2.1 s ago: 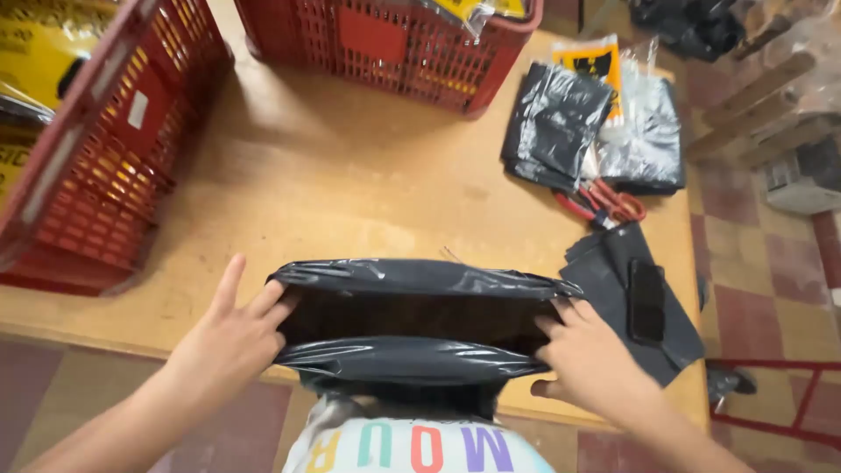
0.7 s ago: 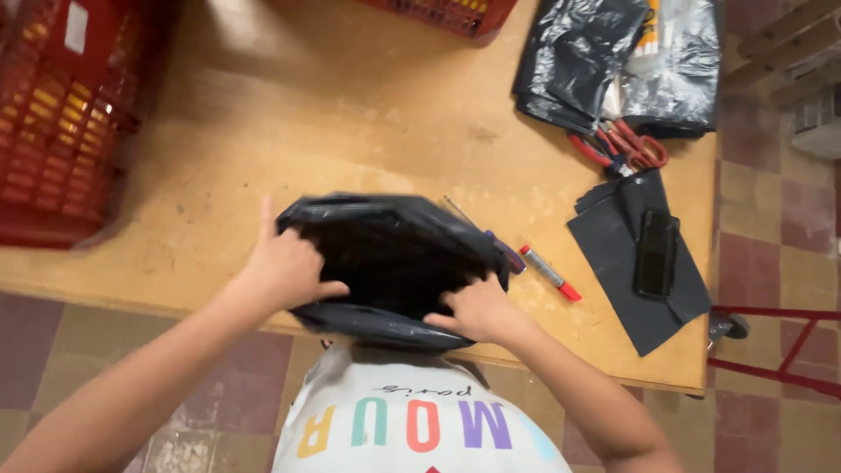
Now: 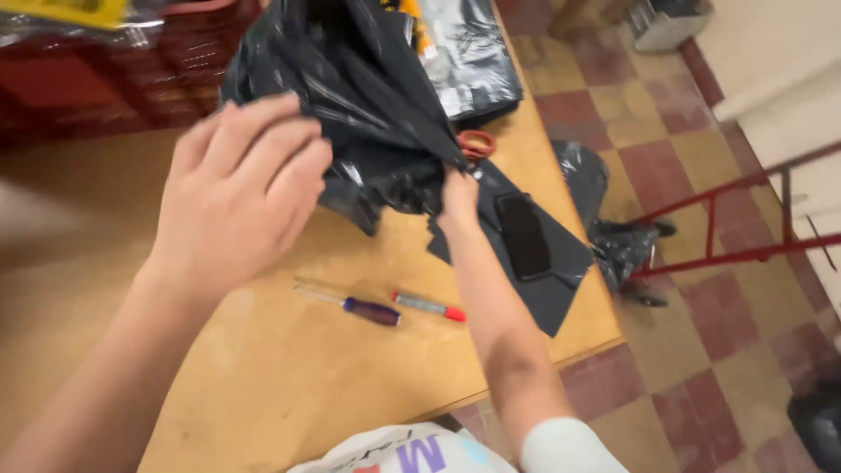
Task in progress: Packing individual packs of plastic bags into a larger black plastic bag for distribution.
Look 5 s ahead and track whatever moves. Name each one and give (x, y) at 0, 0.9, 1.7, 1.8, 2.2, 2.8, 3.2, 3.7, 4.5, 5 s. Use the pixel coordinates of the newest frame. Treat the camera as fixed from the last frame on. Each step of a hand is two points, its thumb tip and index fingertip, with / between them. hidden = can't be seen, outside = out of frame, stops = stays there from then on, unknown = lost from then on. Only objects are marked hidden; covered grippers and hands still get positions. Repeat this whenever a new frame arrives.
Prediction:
black plastic bag: (344, 112) (361, 76) stops
black smartphone: (523, 235) (517, 225) (367, 78) (369, 99) (374, 114) stops
black plastic bag: hidden hidden hidden hidden (509, 238) (517, 239) (519, 239) (572, 196) (571, 144) (416, 341)
stack of folded black bags: (519, 256) (519, 256) (519, 256) (519, 256) (519, 256) (519, 256) (519, 256) (519, 256) (470, 288) (440, 299)
left hand: (313, 159)/(319, 155) (452, 237)/(445, 215) (395, 296)/(397, 291) (383, 309)/(385, 303) (406, 292)/(405, 293) (451, 249)/(447, 244) (460, 243)/(455, 229) (494, 255)/(488, 240) (444, 235)/(434, 239) (333, 278)/(332, 157)
right hand: (442, 154)/(445, 151) (502, 254)/(544, 224) (345, 104)/(398, 68) (355, 111)/(393, 86) (479, 234)/(498, 211) (490, 270)/(490, 266) (520, 252)/(523, 248) (630, 159)/(632, 154) outside (402, 404)/(368, 345)

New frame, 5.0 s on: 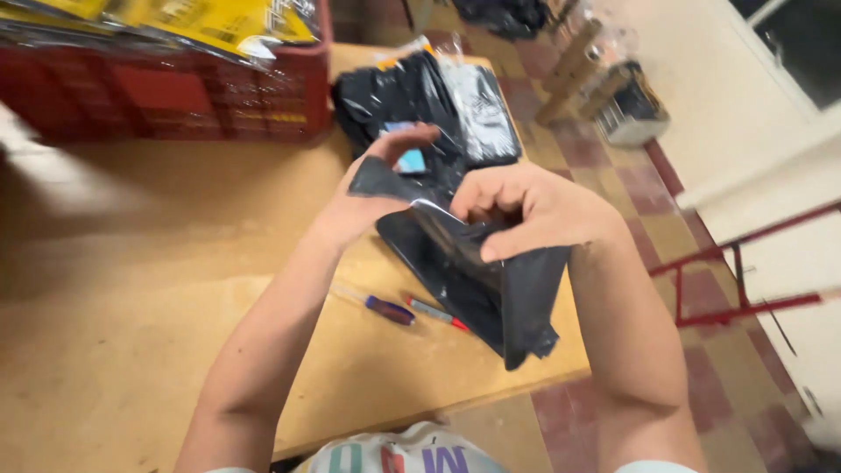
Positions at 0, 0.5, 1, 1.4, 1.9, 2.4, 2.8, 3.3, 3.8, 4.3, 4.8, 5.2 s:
black plastic bag: (473, 250) (94, 297) outside (46, 409) (99, 382) (146, 376) (236, 370) (283, 340) (296, 336) (255, 377) (128, 403) (127, 379)
left hand: (421, 202)/(426, 129) (5, 270)/outside (48, 400)/(25, 411) (121, 413)/(116, 422) outside (126, 383)/(133, 382) (150, 359)/(151, 372) (223, 331)/(212, 318) (241, 346)/(240, 317) (228, 341)/(210, 338) (24, 395)/(13, 418) (1, 374)/outside
right hand: (473, 267)/(453, 229) (196, 317)/(169, 287) (125, 385)/(126, 357) (157, 409)/(167, 408) (260, 331)/(261, 328) (254, 351)/(264, 353) (307, 305)/(317, 300) (344, 291)/(341, 317) (323, 319)/(322, 328) (243, 347)/(237, 337) (260, 239)/(232, 265) (204, 310)/(211, 309)

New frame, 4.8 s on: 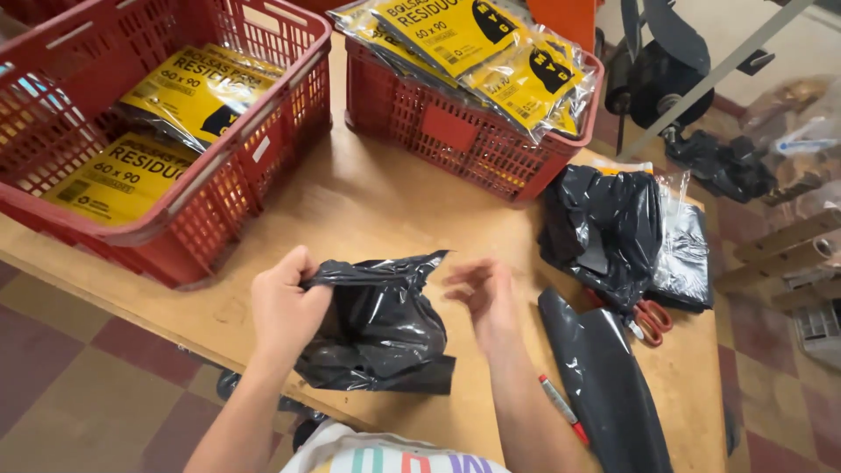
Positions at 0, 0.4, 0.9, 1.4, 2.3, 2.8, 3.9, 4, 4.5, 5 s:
black plastic bag: (378, 322) (375, 306) (405, 281) (414, 278) (348, 272) (387, 316) (426, 284) (396, 292) (415, 306) (402, 310)
left hand: (324, 279)/(317, 289) (324, 259)/(318, 268) (269, 253)/(274, 248) (293, 229)/(310, 243) (360, 252)/(299, 220) (320, 278)/(312, 265) (303, 239)/(326, 236) (263, 194)/(281, 183) (272, 221)/(295, 213) (251, 225)/(261, 218)
right hand: (498, 261)/(465, 268) (426, 289)/(432, 290) (544, 280)/(548, 278) (545, 259)/(529, 262) (401, 332)/(398, 312) (486, 298)/(479, 287) (540, 266)/(526, 255) (529, 314)/(496, 287) (563, 350)/(537, 319) (544, 375)/(523, 340)

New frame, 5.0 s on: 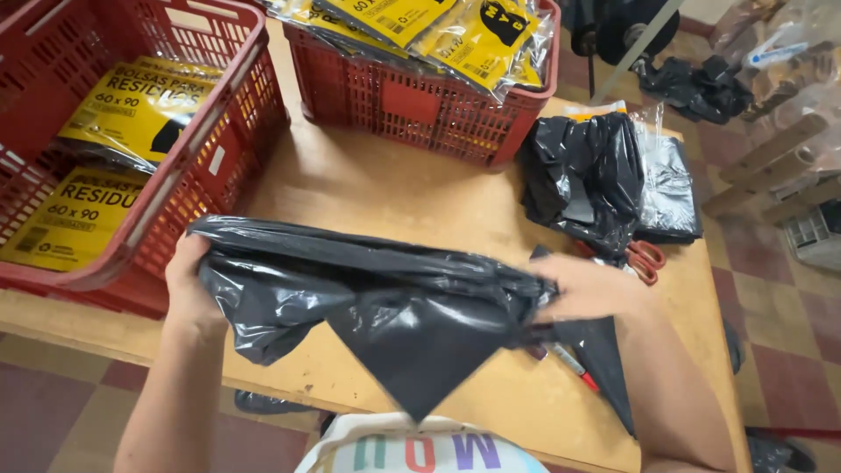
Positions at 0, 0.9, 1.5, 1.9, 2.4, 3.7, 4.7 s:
black plastic bag: (381, 300) (403, 316) (442, 287) (433, 301) (429, 313) (382, 319) (377, 305)
screwdriver with purple handle: (534, 349) (534, 349) (534, 349) hidden hidden (507, 318) (535, 281)
marker with red cap: (574, 365) (574, 365) (574, 365) (574, 365) hidden (572, 351) (578, 328)
left hand: (207, 242)/(218, 233) (327, 301)/(327, 293) (411, 278)/(430, 239) (297, 266)/(298, 259) (360, 321)/(316, 364) (358, 317)/(350, 298) (348, 322)/(349, 263)
right hand: (535, 337)/(509, 306) (515, 272)/(510, 264) (515, 300)/(460, 233) (572, 275)/(555, 248) (472, 338)/(494, 292) (510, 344)/(523, 328) (421, 330)/(414, 291)

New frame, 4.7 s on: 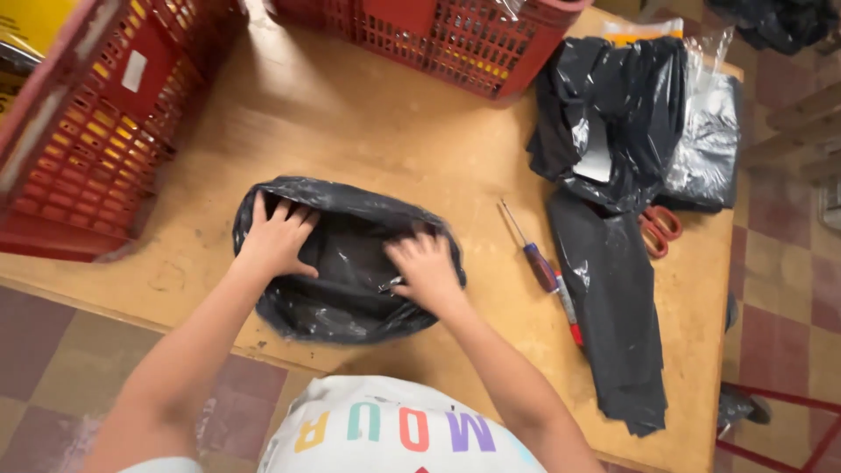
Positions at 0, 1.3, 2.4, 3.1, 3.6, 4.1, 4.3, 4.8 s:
black plastic bag: (347, 260) (432, 175) stops
bunch of yellow bag packs: hidden outside outside hidden (301, 343) (441, 372) (423, 402) (423, 402)
yellow pack of garbage bags: hidden hidden hidden hidden hidden (459, 327) (449, 329) (471, 343)
left hand: (315, 275)/(318, 210) (8, 123)/(19, 102) outside outside (461, 383)/(464, 376) (425, 323)/(422, 300) (391, 284)/(384, 287) (420, 309)/(414, 304)
right hand: (395, 291)/(390, 248) outside outside outside (498, 188)/(458, 184) (590, 366)/(578, 358) (531, 372)/(551, 369) (535, 376)/(544, 366)

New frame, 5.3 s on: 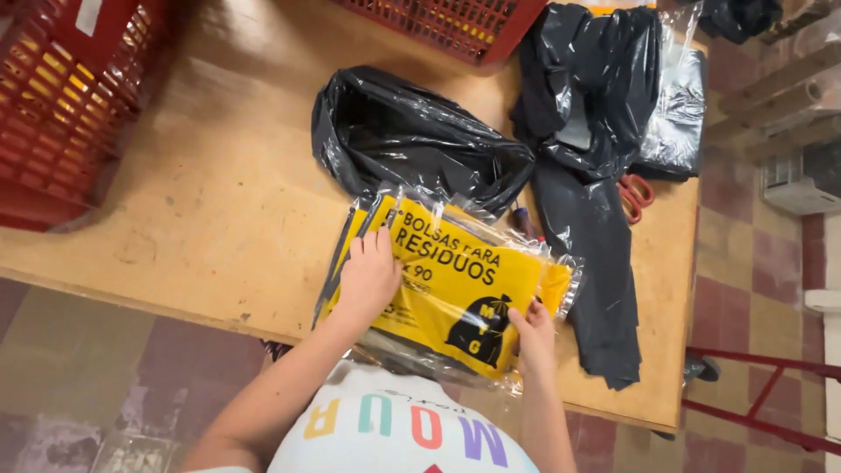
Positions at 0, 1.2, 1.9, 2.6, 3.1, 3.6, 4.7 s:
yellow pack of garbage bags: (447, 286) (371, 265) (231, 226) (247, 227) (241, 222) (241, 222) hidden
yellow pack of garbage bags: hidden (485, 291) (485, 291) (485, 291) (466, 296) (334, 254) (282, 253)
left hand: (392, 263)/(380, 232) (315, 261)/(314, 243) (247, 229)/(244, 191) (231, 218)/(204, 172) (404, 255)/(392, 244) (213, 196)/(204, 186) (252, 219)/(241, 179)
right hand: (507, 310)/(523, 300) (424, 268)/(420, 256) (232, 229)/(230, 191) (243, 290)/(256, 213) (402, 297)/(428, 261) (370, 244)/(385, 236) (220, 264)/(248, 195)

